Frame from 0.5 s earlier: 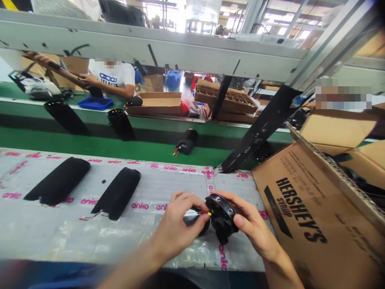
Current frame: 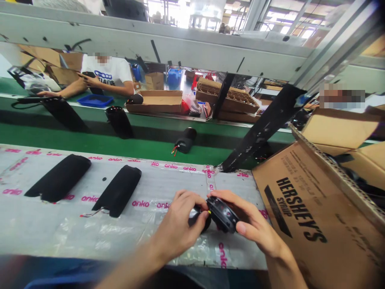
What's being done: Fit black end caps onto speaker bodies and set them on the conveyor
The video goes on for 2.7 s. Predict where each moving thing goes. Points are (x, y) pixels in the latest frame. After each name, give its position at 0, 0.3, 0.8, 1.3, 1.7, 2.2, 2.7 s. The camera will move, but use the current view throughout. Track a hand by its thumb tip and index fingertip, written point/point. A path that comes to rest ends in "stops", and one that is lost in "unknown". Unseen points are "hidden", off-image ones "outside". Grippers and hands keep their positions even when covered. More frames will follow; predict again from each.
black cylindrical speaker body: (199, 219) (200, 220) (199, 218) (194, 215) (187, 215) (196, 219) (196, 219)
black end cap with strap: (222, 214) (222, 217) (224, 214) (218, 218) (201, 218) (197, 216) (197, 216)
left hand: (204, 212)/(207, 214) (203, 211)/(206, 215) (207, 214)/(210, 217) (199, 214)/(203, 213) (190, 213)/(193, 205) (185, 206)/(196, 196) (187, 201)/(199, 196)
right hand: (236, 228)/(214, 197) (227, 219)/(214, 194) (236, 221)/(213, 196) (214, 236)/(211, 196) (196, 245)/(203, 200) (211, 216)/(208, 203) (213, 220)/(209, 207)

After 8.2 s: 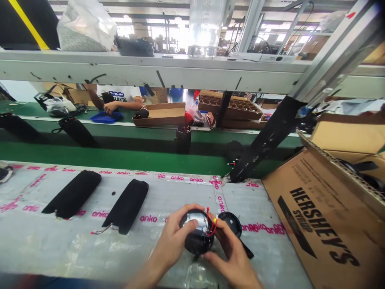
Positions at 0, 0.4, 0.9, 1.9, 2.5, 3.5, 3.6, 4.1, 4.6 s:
black cylindrical speaker body: (197, 232) (200, 232) (201, 233) (198, 234) (202, 242) (197, 236) (197, 234) (199, 235) (198, 237)
left hand: (198, 222)/(205, 210) (200, 223)/(203, 208) (199, 222)/(196, 201) unknown
right hand: (207, 248)/(206, 222) (202, 210)/(206, 212) (204, 211)/(200, 216) (205, 212)/(205, 218) (205, 218)/(203, 222) (197, 258)/(201, 216) (203, 255)/(201, 215) (214, 246)/(205, 214) (211, 219)/(207, 230)

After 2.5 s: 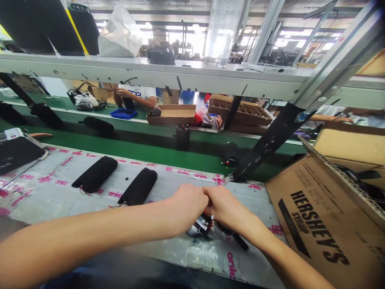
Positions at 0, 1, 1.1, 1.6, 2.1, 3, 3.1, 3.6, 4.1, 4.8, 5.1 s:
black cylindrical speaker body: (202, 224) (198, 220) (197, 218) (200, 218) (199, 219) (198, 219) (198, 218) (200, 207) (199, 206) (201, 212) (206, 216)
black end cap with strap: (227, 227) (227, 227) (227, 227) (227, 227) (227, 227) (227, 227) (227, 227) (227, 227) (227, 227) (229, 219) (245, 212)
left hand: (189, 211)/(194, 216) (204, 201)/(204, 206) (202, 201)/(206, 206) (202, 200)/(206, 209) (198, 200)/(192, 208) unknown
right hand: (206, 205)/(204, 208) (196, 240)/(203, 205) (202, 237)/(202, 204) (212, 228)/(206, 203) (211, 206)/(207, 215) (209, 205)/(211, 217) (209, 203)/(211, 218) (206, 217)/(208, 194) (201, 217)/(209, 197) (235, 238)/(229, 208) (244, 223)/(240, 198)

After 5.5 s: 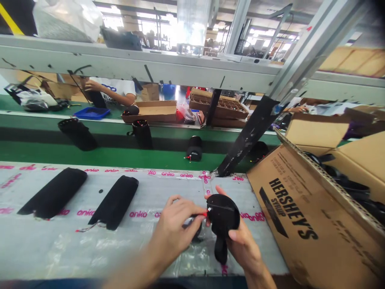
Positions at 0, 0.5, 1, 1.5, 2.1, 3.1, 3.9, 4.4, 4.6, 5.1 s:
black cylindrical speaker body: (193, 228) (193, 227) (193, 225) (193, 224) (189, 227) (189, 223) (188, 222) (183, 224) (186, 223) (186, 224)
black end cap with strap: (223, 215) (219, 216) (220, 222) (220, 224) (215, 217) (213, 223) (209, 223) (191, 221) (188, 221) (187, 221)
left hand: (201, 213)/(207, 216) (199, 214)/(205, 215) (199, 216)/(206, 219) (206, 219)/(203, 222) (193, 227)/(202, 231) (193, 211)/(195, 213) (194, 221)/(200, 219) (176, 214)/(181, 199) (177, 209)/(188, 200) (183, 201)/(193, 205)
right hand: (226, 227)/(217, 191) (220, 231)/(213, 195) (219, 243)/(217, 200) (219, 247)/(217, 204) (216, 228)/(211, 198) (210, 254)/(209, 198) (204, 249)/(206, 198) (181, 255)/(195, 203) (178, 250)/(193, 205) (195, 233)/(195, 205)

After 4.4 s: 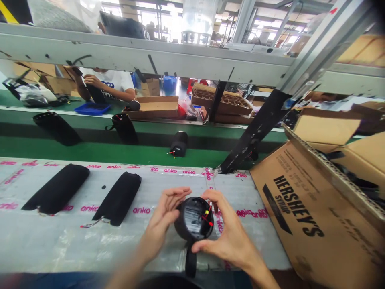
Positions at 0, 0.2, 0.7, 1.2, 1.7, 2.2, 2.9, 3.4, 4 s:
black end cap with strap: (197, 218) (194, 219) (192, 221) (191, 217) (187, 223) (190, 218) (192, 220) (192, 220) (195, 219)
left hand: (181, 211)/(186, 196) (182, 206)/(192, 197) (188, 198)/(198, 202) (183, 196)/(194, 199) (171, 216)/(179, 203) (177, 205)/(185, 199) (183, 195)/(195, 195) (175, 215)/(181, 202) (183, 199)/(199, 201)
right hand: (187, 252)/(200, 200) (184, 247)/(198, 202) (200, 229)/(200, 202) (203, 222)/(204, 202) (201, 228)/(202, 209) (202, 223)/(203, 208) (202, 221)/(206, 208) (202, 225)/(204, 215) (202, 236)/(205, 214)

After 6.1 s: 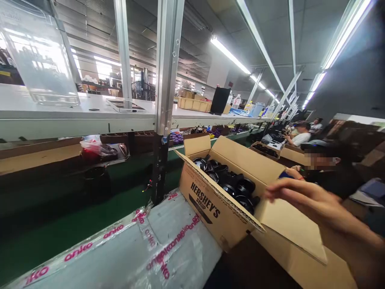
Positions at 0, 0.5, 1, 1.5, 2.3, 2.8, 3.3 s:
black end cap with strap: hidden hidden hidden (162, 263) (152, 263) (154, 272) (147, 277)

